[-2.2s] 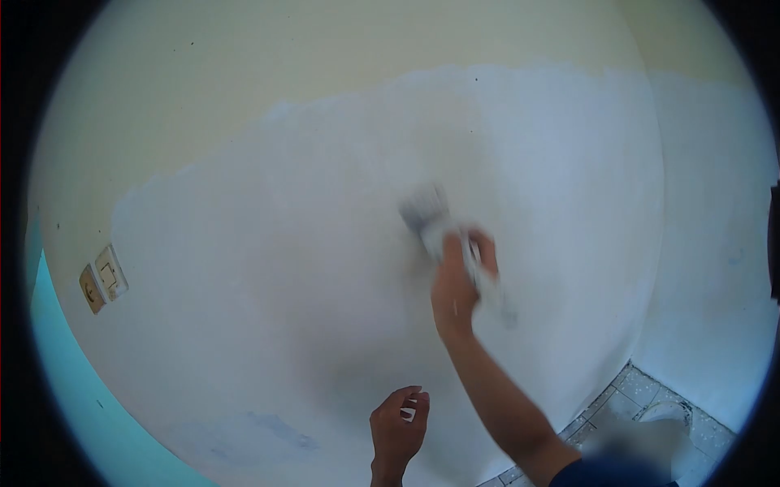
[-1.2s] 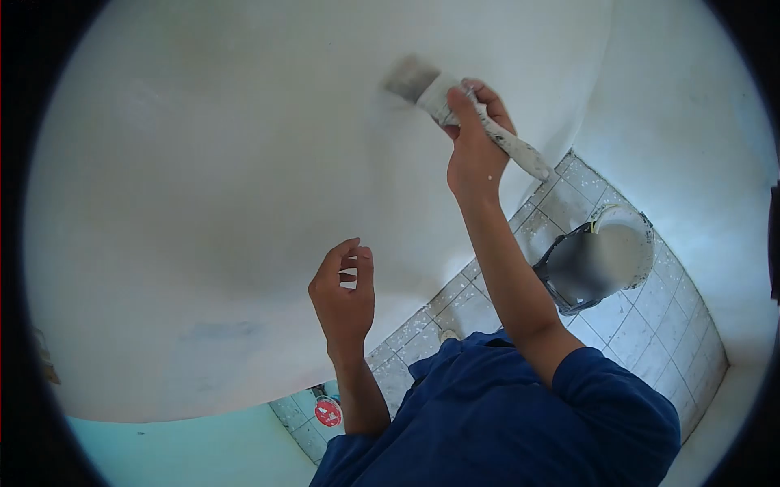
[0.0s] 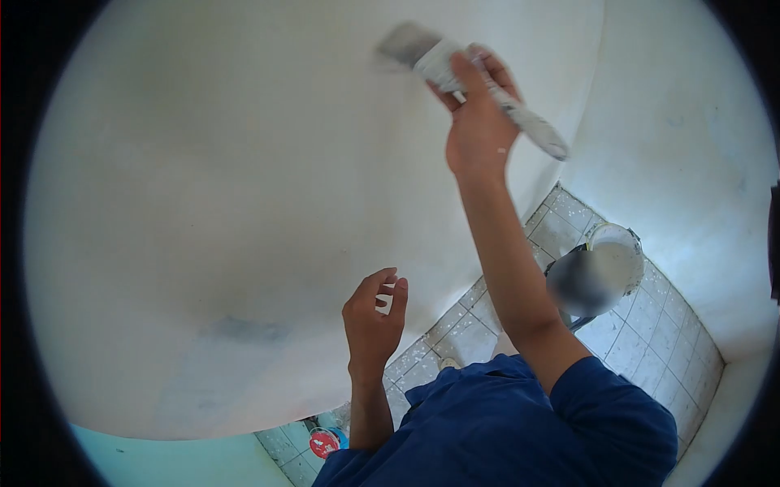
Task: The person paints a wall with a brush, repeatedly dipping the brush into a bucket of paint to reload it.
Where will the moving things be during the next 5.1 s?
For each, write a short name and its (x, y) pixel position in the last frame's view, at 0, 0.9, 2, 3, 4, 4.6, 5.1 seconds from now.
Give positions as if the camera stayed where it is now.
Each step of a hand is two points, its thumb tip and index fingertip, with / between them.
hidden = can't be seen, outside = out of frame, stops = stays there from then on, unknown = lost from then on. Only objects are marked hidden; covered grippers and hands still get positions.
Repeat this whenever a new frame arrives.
white-handled paintbrush: (458, 78) (499, 267) (608, 264) (592, 236) (489, 235) (476, 267) (469, 284)
left hand: (400, 283)/(393, 272) (418, 307)/(409, 298) (611, 300)/(605, 280) (536, 285)/(521, 276) (464, 313)/(457, 306) (461, 322)/(454, 315) (452, 317)/(445, 310)
right hand: (454, 74)/(462, 67) (498, 259)/(502, 256) (604, 266)/(602, 262) (597, 233)/(593, 229) (488, 228)/(491, 225) (477, 262)/(478, 259) (467, 277)/(470, 274)

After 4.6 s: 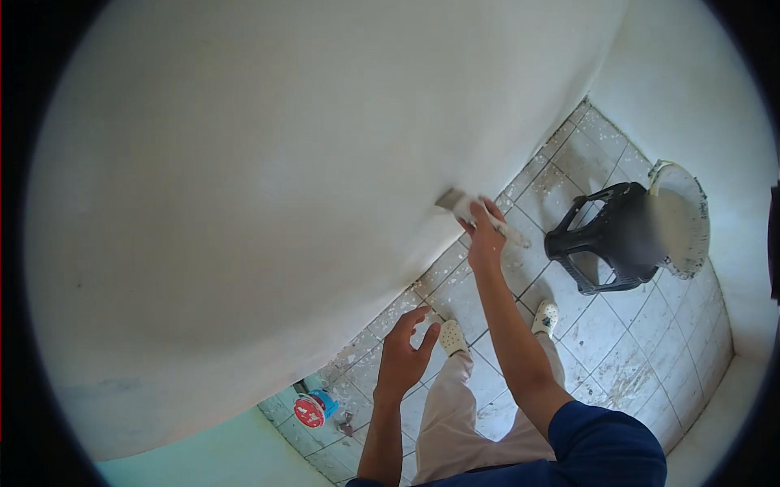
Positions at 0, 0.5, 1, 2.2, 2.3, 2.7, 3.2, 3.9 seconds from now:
white-handled paintbrush: (474, 213) (462, 238) (447, 200) (497, 184) (503, 175) (465, 243) (455, 241) (700, 238)
left hand: (437, 326)/(428, 309) (417, 323)/(407, 304) (411, 323)/(400, 303) (439, 302)/(430, 289) (436, 297)/(425, 284) (418, 307)/(409, 295) (422, 304)/(412, 293) (659, 267)/(656, 233)
right hand: (475, 204)/(478, 198) (459, 227)/(464, 221) (447, 190)/(456, 180) (498, 174)/(499, 165) (513, 171)/(511, 158) (465, 235)/(468, 232) (453, 235)/(456, 229) (698, 234)/(698, 226)

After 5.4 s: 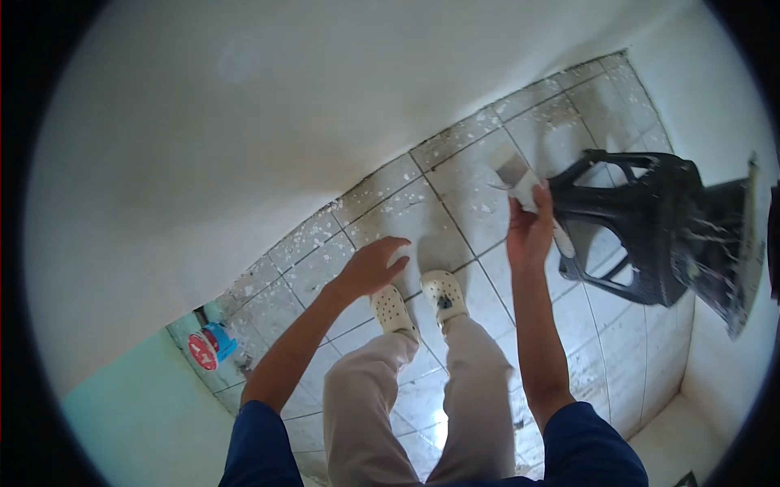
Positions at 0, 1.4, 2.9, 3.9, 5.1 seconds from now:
white-handled paintbrush: (529, 195) (434, 167) (372, 133) (410, 140) (434, 143)
left hand: (406, 258)/(406, 239) (382, 233)/(380, 221) (379, 230)/(375, 215) (374, 236)/(369, 220) (381, 229)/(378, 215)
right hand: (542, 191)/(538, 177) (428, 157)/(436, 152) (376, 135)/(393, 116) (410, 140)/(418, 129) (430, 137)/(434, 134)

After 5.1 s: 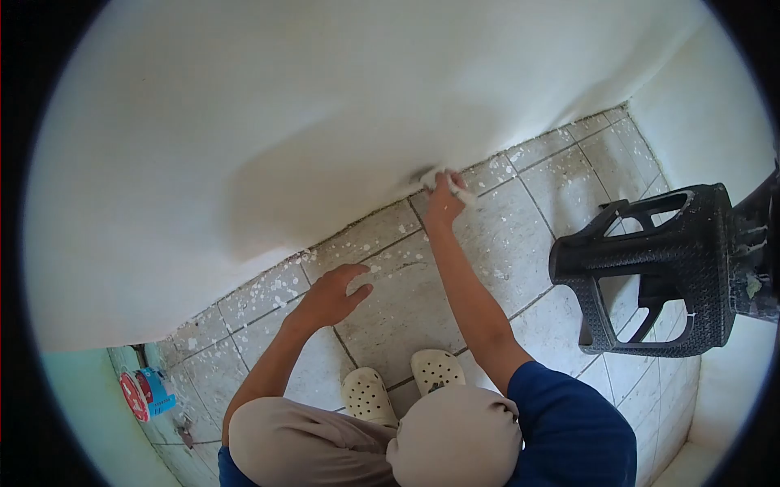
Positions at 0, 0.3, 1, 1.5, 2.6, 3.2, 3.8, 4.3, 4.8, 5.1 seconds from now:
white-handled paintbrush: (444, 184) (469, 182) (487, 135) (477, 163) (459, 186) (460, 168) (479, 177) (466, 177) (435, 189) (406, 115)
left hand: (368, 288)/(365, 269) (370, 285)/(366, 266) (368, 286)/(363, 267) (367, 288)/(362, 269) (373, 270)/(368, 251) (403, 251)/(402, 237) (390, 262)/(389, 248) (384, 264)/(382, 251) (359, 263)/(355, 243) (342, 275)/(339, 254)
right hand: (439, 175)/(444, 172) (464, 170)/(470, 168) (491, 125)/(497, 123) (479, 151)/(485, 151) (462, 174)/(468, 172) (461, 165)/(468, 161) (483, 163)/(487, 161) (470, 164)/(476, 163) (435, 180)/(444, 175) (415, 95)/(429, 89)

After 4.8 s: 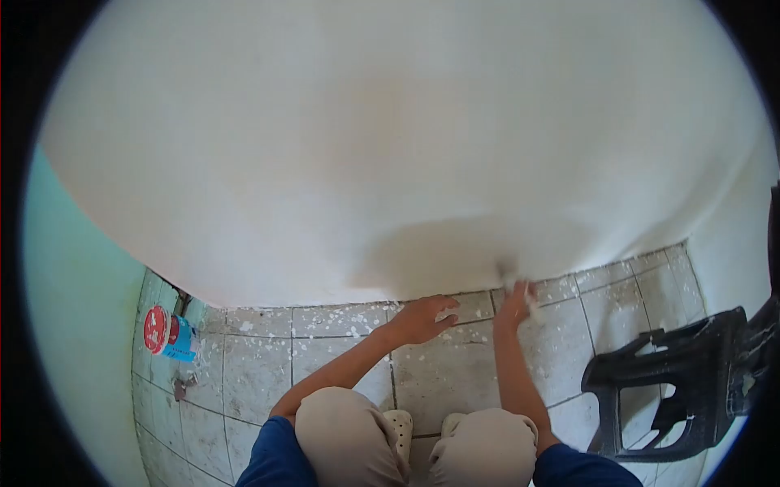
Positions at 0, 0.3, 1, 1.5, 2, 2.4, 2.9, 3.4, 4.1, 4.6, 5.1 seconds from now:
white-handled paintbrush: (518, 286) (524, 229) (511, 270) (527, 311) (618, 189) (570, 230) (505, 306) (485, 265) (437, 281) (376, 296) (393, 318)
left hand: (456, 317)/(455, 304) (443, 320)/(443, 307) (436, 325)/(436, 311) (444, 330)/(441, 316) (459, 328)/(460, 315) (458, 321)/(457, 309) (446, 320)/(445, 307) (392, 323)/(385, 311) (376, 343)/(366, 333) (346, 359)/(334, 362) (344, 354)/(335, 358)
right hand: (521, 279)/(527, 278) (534, 218)/(541, 215) (521, 264)/(527, 262) (528, 300)/(530, 301) (626, 184)/(630, 182) (574, 219)/(578, 216) (502, 288)/(507, 288) (485, 260)/(491, 256) (434, 274)/(443, 270) (373, 291)/(380, 288) (392, 311)/(396, 310)

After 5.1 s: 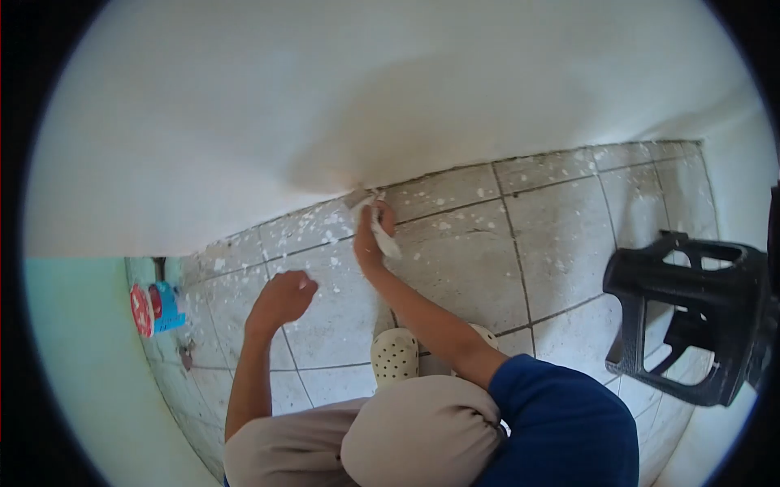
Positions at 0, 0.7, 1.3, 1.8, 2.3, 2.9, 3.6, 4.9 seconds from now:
white-handled paintbrush: (372, 214) (373, 232) (465, 203) hidden hidden hidden hidden hidden
left hand: (314, 282)/(308, 288) (319, 280)/(312, 285) (397, 238)/(383, 244) (443, 246)/(429, 245) unknown
right hand: (368, 205)/(374, 203) (366, 219)/(373, 216) (463, 190)/(466, 187) unknown

